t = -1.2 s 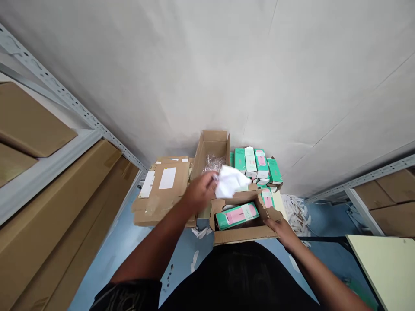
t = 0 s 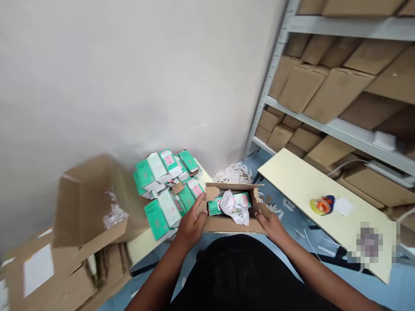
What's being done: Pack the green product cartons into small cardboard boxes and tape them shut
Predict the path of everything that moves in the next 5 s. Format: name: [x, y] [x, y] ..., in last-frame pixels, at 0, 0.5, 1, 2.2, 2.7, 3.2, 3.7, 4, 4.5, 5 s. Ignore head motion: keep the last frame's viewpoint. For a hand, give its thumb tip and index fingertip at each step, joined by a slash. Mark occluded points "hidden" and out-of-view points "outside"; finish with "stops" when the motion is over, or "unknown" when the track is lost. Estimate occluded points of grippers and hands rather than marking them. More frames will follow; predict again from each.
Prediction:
small cardboard box: [232, 210] [296, 192] [302, 167] [300, 173] [298, 173] [301, 172] [298, 168] [296, 170] [295, 168] [295, 166]
crumpled white packing paper: [234, 207] [306, 191] [309, 162] [308, 167] hidden hidden hidden hidden hidden hidden
blue and orange tape dispenser: [322, 205] [322, 205] [322, 205] [322, 205] [318, 202] [324, 192] [308, 165] [303, 168] [303, 169] [299, 170]
left hand: [205, 210]/[204, 193] [283, 188]/[280, 176] [289, 152]/[290, 149] [297, 160]/[298, 156] [294, 165]/[295, 167] [300, 159]/[298, 164] [301, 151]/[302, 161] [298, 157]/[299, 161] [292, 154]/[290, 159] unknown
right hand: [256, 213]/[252, 214] [317, 202]/[310, 200] [318, 182]/[324, 175] [313, 180]/[321, 180] [325, 201]/[330, 205] [331, 190]/[334, 188] [316, 167]/[318, 159] [310, 170]/[312, 163] [309, 170]/[312, 164] [306, 170]/[309, 164]

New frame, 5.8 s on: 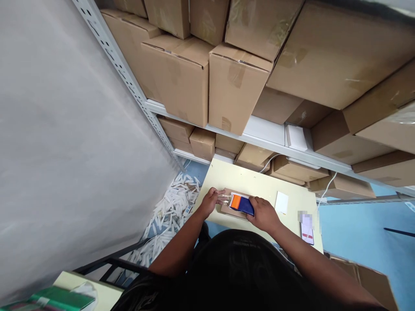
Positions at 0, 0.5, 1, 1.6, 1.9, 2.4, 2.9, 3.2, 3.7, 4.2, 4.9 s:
small cardboard box: [233, 204] [233, 204] [233, 206] [237, 205] [239, 206] [244, 206] [244, 206] [245, 206] [243, 206] [243, 200] [243, 195]
blue and orange tape dispenser: [241, 204] [241, 203] [239, 205] [240, 203] [241, 203] [292, 219] [273, 222] [273, 222] [270, 220] [275, 215] [266, 219]
left hand: [221, 189]/[217, 195] [219, 191]/[217, 196] [219, 197]/[220, 201] [232, 214]/[230, 194] [232, 213]/[229, 194] [232, 214]/[230, 194] [232, 213]/[229, 193] [231, 213]/[229, 193] [230, 215]/[223, 199] [227, 202]/[224, 194] [228, 206]/[228, 207]
right hand: [248, 213]/[248, 200] [248, 212]/[248, 199] [246, 213]/[246, 199] [246, 211]/[244, 196] [247, 212]/[244, 197] [296, 226]/[291, 209] [267, 221]/[267, 216] [272, 221]/[272, 218] [272, 221]/[274, 220] [256, 204]/[255, 202] [268, 224]/[272, 225]

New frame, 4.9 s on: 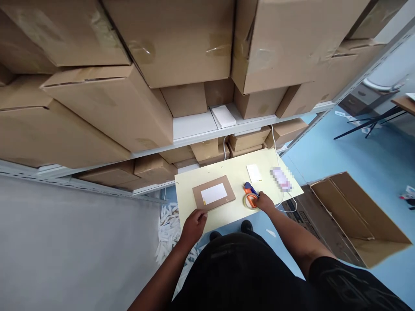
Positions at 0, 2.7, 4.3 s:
blue and orange tape dispenser: [250, 196] hidden [236, 206]
left hand: [205, 214]/[207, 214] [219, 178]/[213, 173] [227, 212]/[216, 192]

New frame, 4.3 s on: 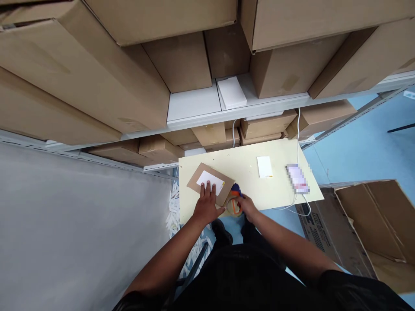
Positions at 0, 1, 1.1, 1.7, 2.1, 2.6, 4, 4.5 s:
small cardboard box: [211, 184] [213, 178] [213, 179] [214, 175] [210, 177] hidden [206, 178] [204, 177]
blue and orange tape dispenser: [235, 201] [237, 183] [236, 177] [243, 202] [234, 189] [241, 211] [229, 209] [260, 197]
left hand: [224, 207]/[214, 184] [218, 203]/[211, 183] [216, 205]/[214, 184] [220, 194]/[213, 177] [224, 201]/[218, 182] unknown
right hand: [235, 199]/[233, 199] [236, 184]/[237, 183] [236, 178]/[237, 177] [243, 200]/[244, 194] [234, 191]/[233, 188] [242, 211]/[239, 202] [225, 211]/[223, 205] [265, 199]/[263, 194]

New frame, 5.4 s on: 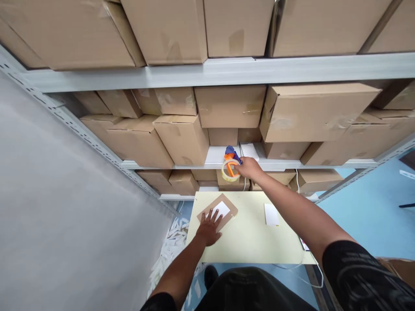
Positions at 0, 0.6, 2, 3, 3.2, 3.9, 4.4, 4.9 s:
small cardboard box: [218, 213] [218, 213] [231, 222] [229, 212] stops
blue and orange tape dispenser: [231, 164] [225, 151] stops
white shipping label: [272, 214] [272, 214] [272, 214] [272, 214] [272, 214] [272, 214] [273, 210] [265, 204]
left hand: [220, 234]/[222, 215] [218, 234]/[221, 217] [215, 222]/[214, 217] [236, 225]/[239, 226] [260, 225]/[259, 226] [273, 219]/[274, 221] [271, 203]/[267, 204] [262, 197]/[259, 200]
right hand: [235, 167]/[239, 166] [239, 190]/[240, 189] [248, 220]/[249, 221] [267, 252]/[265, 256] [271, 245]/[269, 248] [289, 246]/[285, 246] [283, 227]/[280, 223] [275, 215]/[272, 204]

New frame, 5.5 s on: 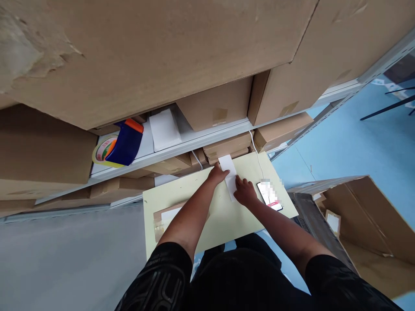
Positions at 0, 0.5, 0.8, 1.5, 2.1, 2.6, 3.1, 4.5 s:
white shipping label: [227, 166] [227, 166] [231, 167] [197, 173] [169, 229] [169, 242] [148, 279] [151, 294]
left hand: [230, 171]/[220, 163] [228, 169]/[226, 167] [234, 165]/[230, 166] [192, 170]/[194, 172] [152, 237]/[159, 232] [133, 271]/[147, 256] outside outside
right hand: [238, 191]/[235, 179] [238, 190]/[236, 179] [238, 190]/[236, 179] [235, 190]/[238, 178] [240, 193]/[230, 182] [174, 260]/[182, 248] [113, 306]/[126, 279] outside

